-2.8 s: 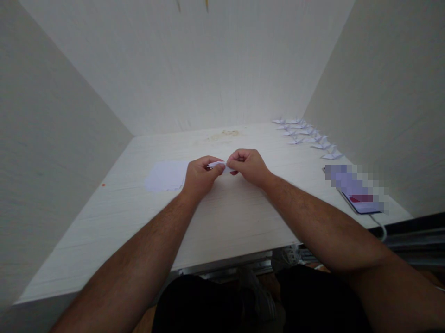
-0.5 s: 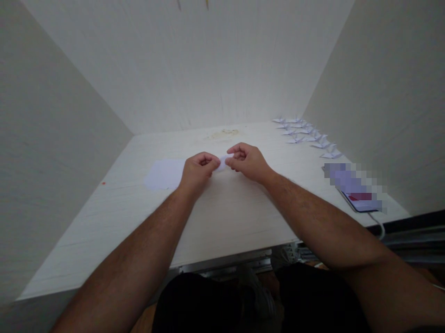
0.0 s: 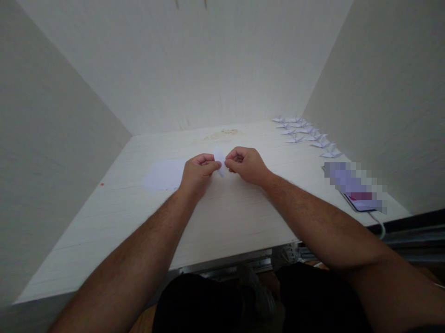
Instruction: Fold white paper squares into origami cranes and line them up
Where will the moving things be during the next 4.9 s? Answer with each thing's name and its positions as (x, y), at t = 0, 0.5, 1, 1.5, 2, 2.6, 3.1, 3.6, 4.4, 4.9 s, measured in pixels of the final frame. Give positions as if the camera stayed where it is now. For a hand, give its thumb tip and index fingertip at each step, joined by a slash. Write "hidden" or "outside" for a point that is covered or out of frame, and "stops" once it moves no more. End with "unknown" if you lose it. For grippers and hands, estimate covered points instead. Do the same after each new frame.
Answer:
right hand: (224, 163)/(227, 163) (222, 163)/(228, 166) (222, 163)/(228, 166) (229, 153)/(233, 163) (277, 165)/(289, 157) (244, 146)/(247, 147) (224, 157)/(220, 154) (226, 161)/(222, 156) (224, 162)/(220, 159) (227, 161)/(226, 163)

